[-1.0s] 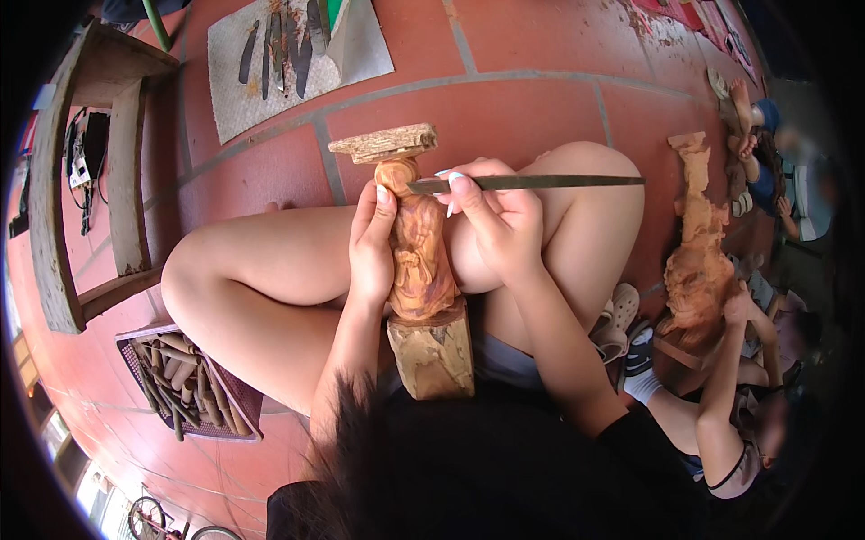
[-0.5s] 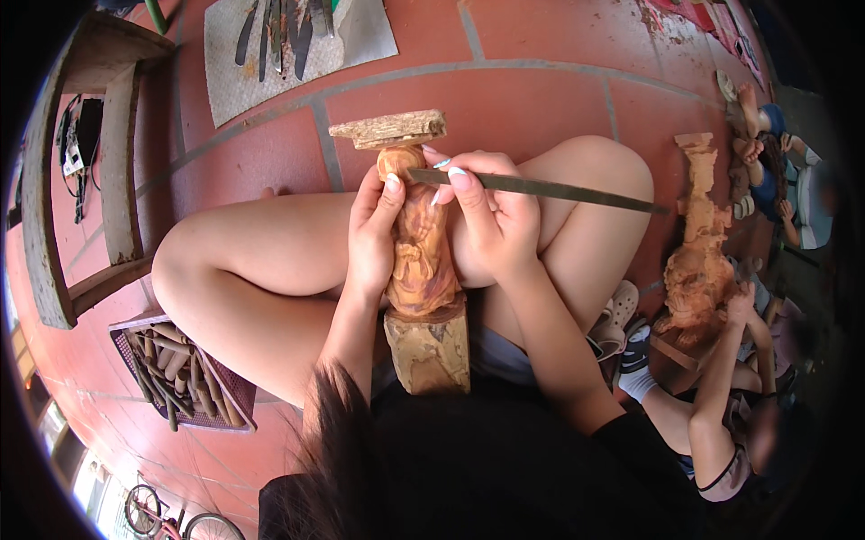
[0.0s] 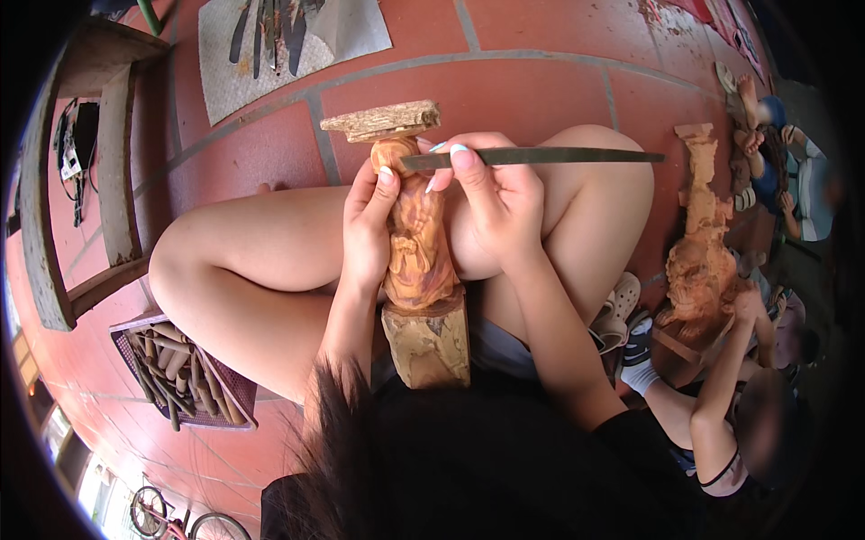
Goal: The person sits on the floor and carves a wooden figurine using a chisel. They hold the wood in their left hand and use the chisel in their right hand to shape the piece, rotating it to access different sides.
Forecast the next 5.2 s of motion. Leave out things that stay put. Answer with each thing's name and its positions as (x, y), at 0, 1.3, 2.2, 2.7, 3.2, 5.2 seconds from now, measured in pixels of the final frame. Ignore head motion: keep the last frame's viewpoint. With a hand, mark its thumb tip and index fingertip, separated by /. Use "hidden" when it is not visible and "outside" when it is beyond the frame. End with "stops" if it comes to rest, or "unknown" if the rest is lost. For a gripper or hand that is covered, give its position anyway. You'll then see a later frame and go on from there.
long flat metal chisel: (530, 155) (541, 158) (534, 167) (537, 162) (543, 168) (472, 262)
left hand: (388, 168)/(407, 147) (390, 166)/(408, 147) (380, 163)/(408, 145) (376, 162)/(405, 146) (381, 160)/(408, 147) (347, 160)/(405, 157)
right hand: (457, 153)/(444, 146) (457, 154)/(447, 146) (451, 154)/(441, 150) (447, 152)/(441, 147) (456, 149)/(449, 140) (423, 210)/(441, 217)

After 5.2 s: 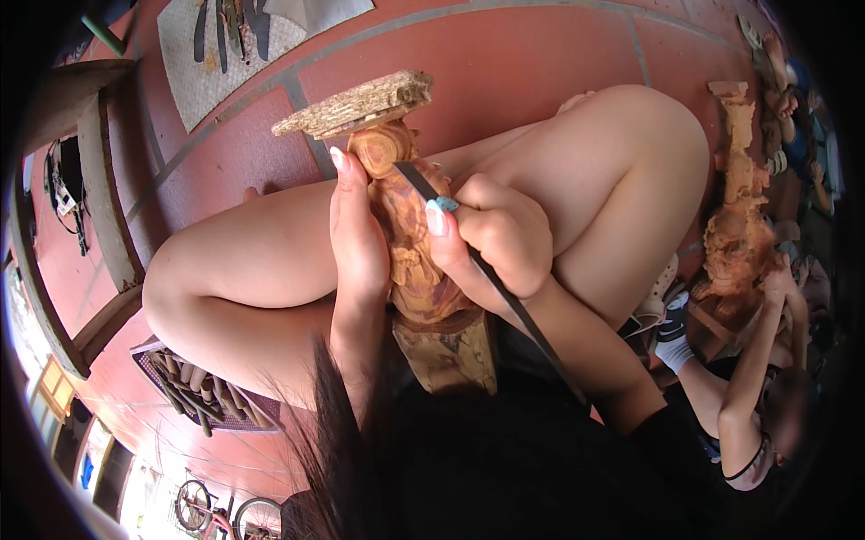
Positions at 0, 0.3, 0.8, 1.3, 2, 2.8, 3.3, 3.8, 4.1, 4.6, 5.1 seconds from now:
long flat metal chisel: (492, 277) (487, 285) (465, 292) (474, 279) (469, 293) (459, 294) (451, 281) (459, 279) (455, 281) (470, 294) (479, 293)
left hand: (326, 154)/(401, 137) (324, 158)/(392, 136) (318, 159)/(395, 137) (318, 159)/(386, 137) (316, 161)/(375, 136) (317, 161)/(390, 136) (323, 156)/(387, 136) (329, 155)/(385, 137) (330, 149)/(389, 134) (335, 142)/(402, 143) (346, 144)/(392, 140)
right hand: (425, 211)/(449, 220) (426, 212)/(447, 224) (405, 241)/(444, 252) (418, 235)/(446, 241) (404, 235)/(443, 243) (402, 250)/(431, 252) (407, 238)/(424, 240) (408, 230)/(434, 238) (410, 233)/(435, 239) (424, 247)/(451, 255) (428, 246)/(450, 245)

